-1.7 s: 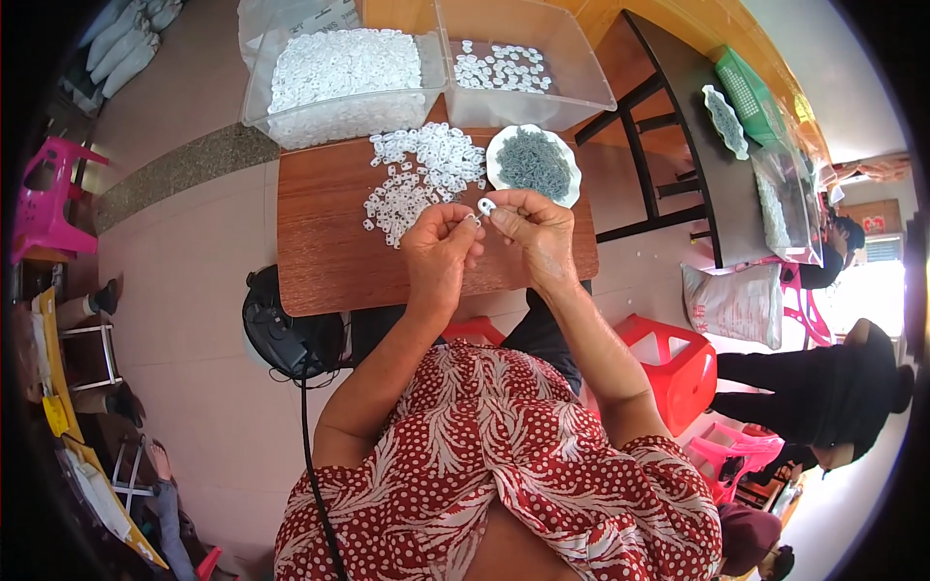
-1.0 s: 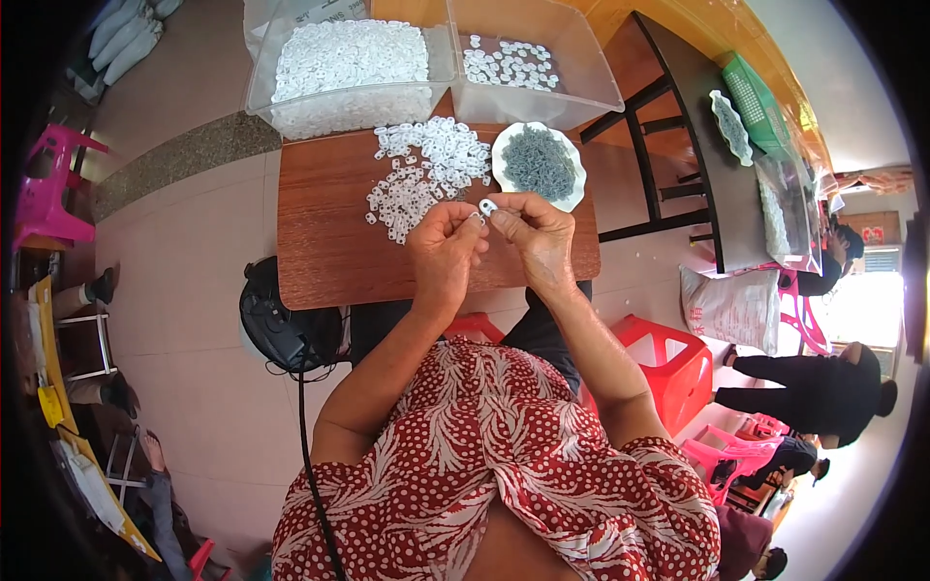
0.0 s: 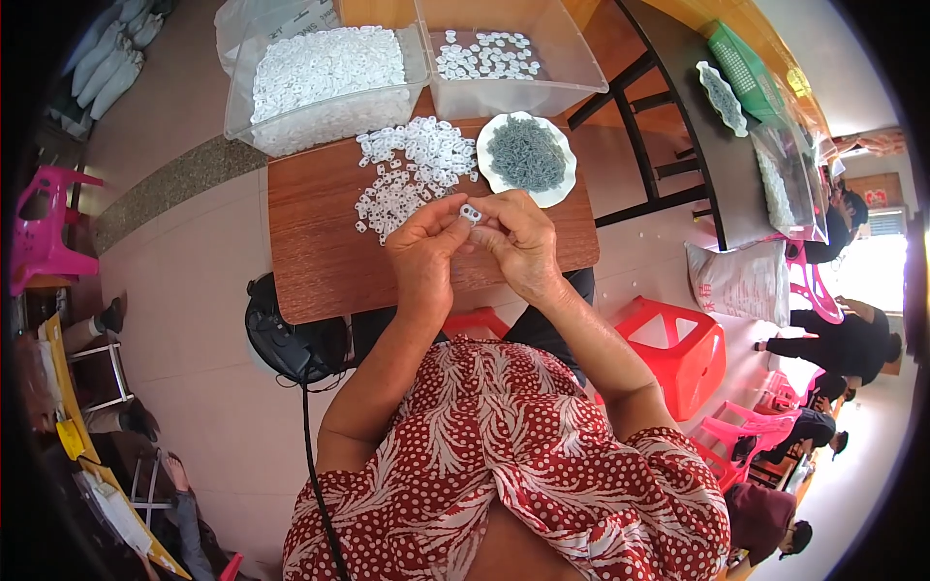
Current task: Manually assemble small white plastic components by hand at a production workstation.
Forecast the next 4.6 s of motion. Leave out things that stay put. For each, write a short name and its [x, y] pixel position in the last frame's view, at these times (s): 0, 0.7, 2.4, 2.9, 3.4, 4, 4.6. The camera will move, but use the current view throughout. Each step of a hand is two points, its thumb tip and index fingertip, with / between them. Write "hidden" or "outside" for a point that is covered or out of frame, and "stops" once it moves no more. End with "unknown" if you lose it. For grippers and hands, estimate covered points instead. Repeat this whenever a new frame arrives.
white oval plastic housing: [471, 212] [475, 212] [467, 218] [456, 221] [449, 185] hidden hidden
left hand: [465, 218]/[463, 196] [467, 216]/[466, 198] [460, 224]/[461, 203] [446, 221]/[451, 209] [399, 188]/[398, 175] [354, 162]/[352, 159] [367, 199]/[367, 200]
right hand: [476, 231]/[475, 205] [480, 228]/[480, 200] [470, 232]/[473, 206] [459, 228]/[464, 210] [450, 194]/[453, 189] [472, 97]/[478, 93] [453, 216]/[461, 214]

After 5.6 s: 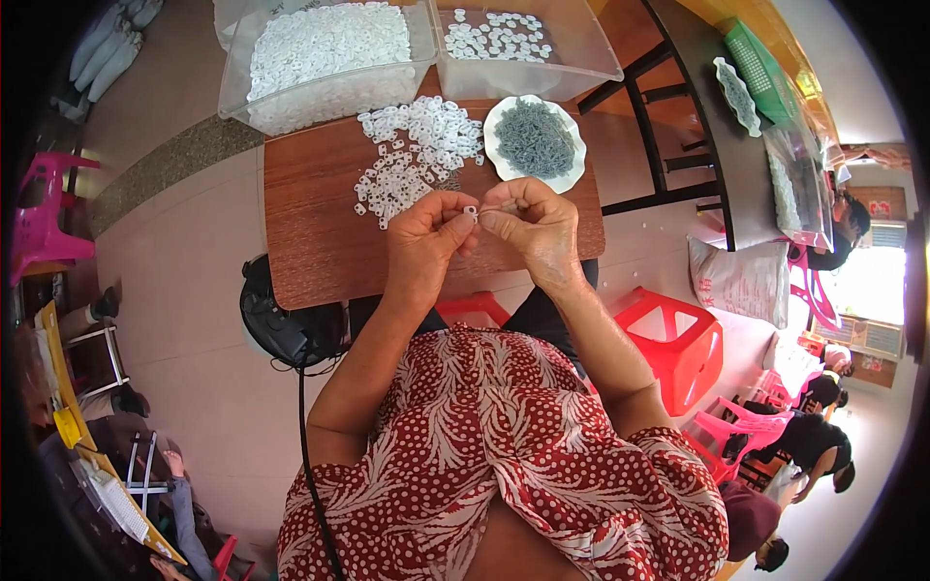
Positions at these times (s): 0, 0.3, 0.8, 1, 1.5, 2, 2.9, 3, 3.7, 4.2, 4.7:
small white square plastic insert: [469, 212] [471, 214] [469, 218] [467, 217] [468, 220] [461, 219] [430, 216] [421, 213] [403, 212] stops
left hand: [470, 214]/[474, 203] [472, 219]/[475, 209] [469, 221]/[473, 211] [468, 221]/[472, 210] [471, 226]/[474, 218] [463, 223]/[466, 211] [431, 217]/[434, 209] [420, 215]/[423, 206] [401, 211]/[404, 207] stops
right hand: [487, 216]/[489, 201] [487, 222]/[491, 206] [484, 225]/[489, 207] [483, 225]/[489, 208] [481, 227]/[486, 214] [473, 228]/[475, 214] [446, 215]/[445, 211] [448, 197]/[445, 192] [442, 153]/[441, 149] [449, 156]/[444, 144] [439, 161]/[433, 151]

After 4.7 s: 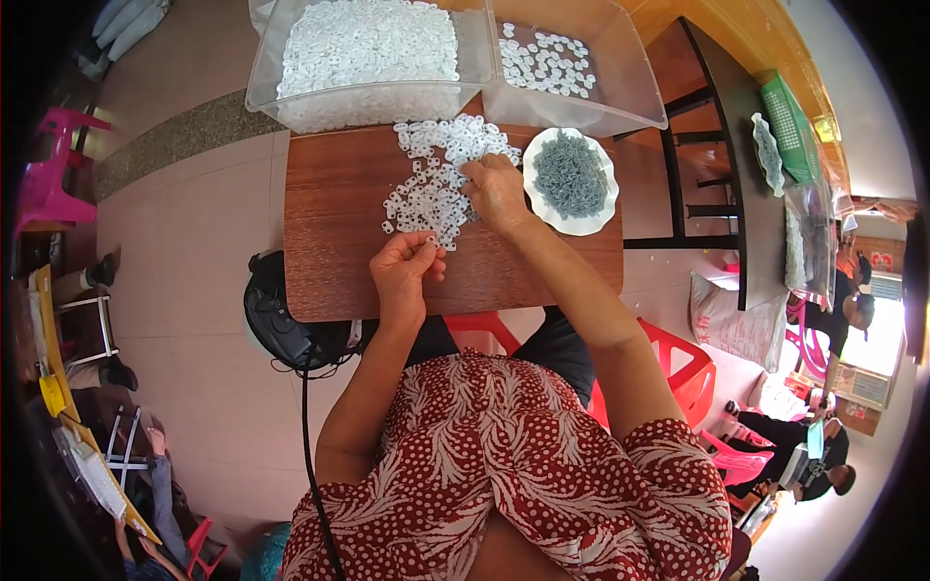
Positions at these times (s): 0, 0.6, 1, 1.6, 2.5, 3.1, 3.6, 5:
small white square plastic insert: [433, 240] [432, 225] [449, 222] [446, 241] [479, 268] [487, 266] stops
white oval plastic housing: hidden [472, 192] [461, 221] [474, 253] [492, 254] [502, 254] [500, 255] [493, 257]
left hand: [431, 240]/[433, 235] [431, 226]/[432, 221] [449, 223]/[451, 217] [444, 244]/[445, 234] [481, 268]/[486, 261] [487, 269]/[491, 258] [486, 268]/[489, 258] [487, 268]/[487, 245]
right hand: [471, 184]/[467, 173] [479, 193]/[478, 182] [475, 226]/[466, 206] [481, 258]/[480, 247] [508, 252]/[500, 243] [516, 255]/[508, 247] [509, 258]/[506, 248] [504, 264]/[499, 252]

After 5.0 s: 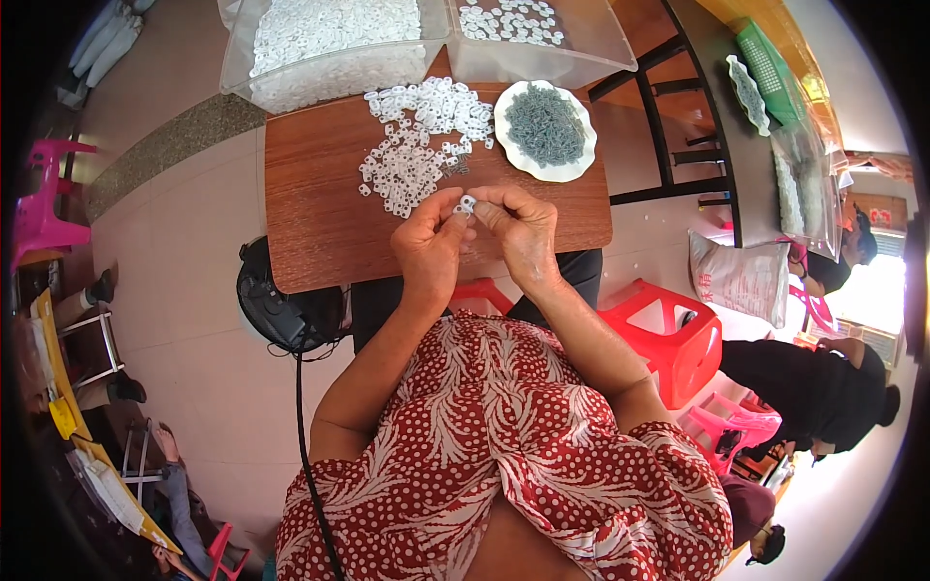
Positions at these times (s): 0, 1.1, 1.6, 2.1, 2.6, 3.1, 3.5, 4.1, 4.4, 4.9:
left hand: [463, 214]/[461, 192] [460, 208]/[460, 188] [459, 210]/[463, 193] [458, 207]/[462, 190] [461, 209]/[464, 185] [463, 214]/[466, 194] [459, 218]/[464, 198] [462, 224]/[465, 202] [457, 220]/[462, 201] [450, 201]/[455, 184]
right hand: [480, 207]/[474, 196] [471, 222]/[469, 189] [475, 218]/[475, 191] [475, 218]/[475, 188] [471, 221]/[472, 194] [475, 221]/[482, 194] [472, 225]/[480, 198] [473, 228]/[480, 203] [467, 228]/[476, 204] [462, 208]/[470, 185]

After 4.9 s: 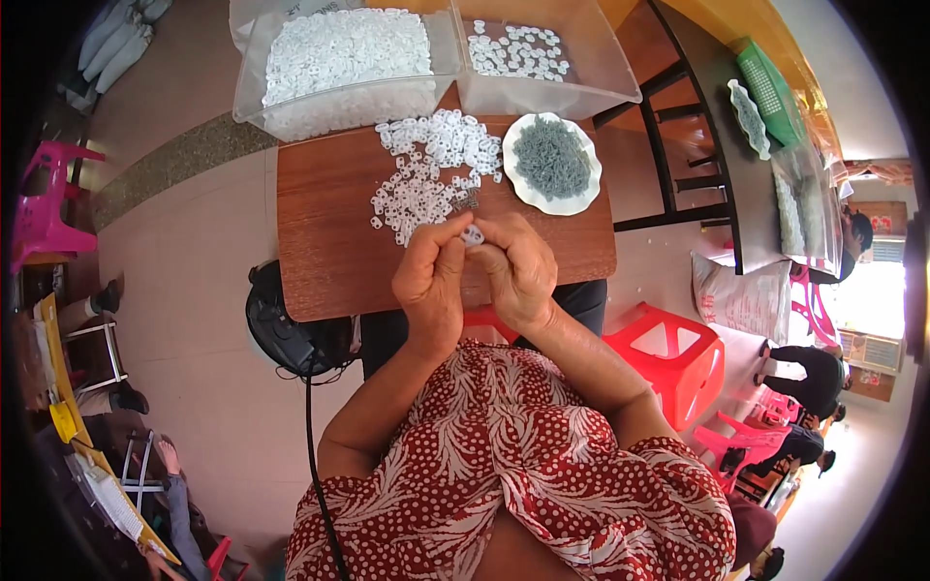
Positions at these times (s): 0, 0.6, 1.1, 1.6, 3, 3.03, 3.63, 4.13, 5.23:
right hand: [473, 247]/[482, 225] [479, 255]/[488, 226] [480, 256]/[487, 226] [480, 260]/[487, 229] [477, 248]/[478, 230] [477, 247]/[477, 230] [470, 252]/[463, 239] [478, 245]/[469, 245] [488, 237]/[485, 254]

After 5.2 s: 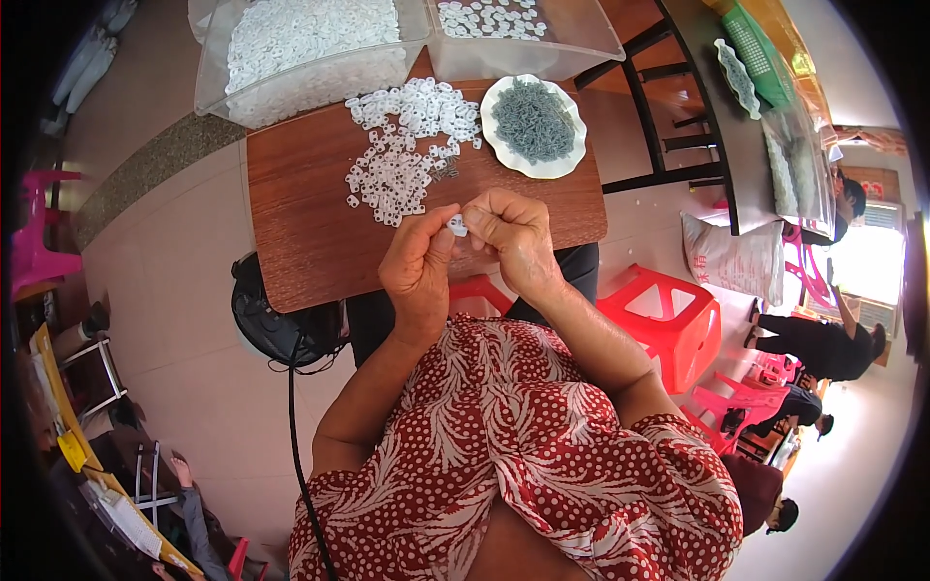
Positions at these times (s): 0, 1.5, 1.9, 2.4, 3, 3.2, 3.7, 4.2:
left hand: [450, 230]/[454, 208] [356, 207]/[349, 201] [353, 205]/[346, 203] [351, 213]/[350, 206] [345, 229]/[346, 223] [343, 235]/[346, 229] stops
right hand: [470, 207]/[467, 226] outside outside outside [408, 1]/[401, 4] [403, 13]/[401, 14] [399, 39]/[398, 35] [402, 5]/[397, 1]

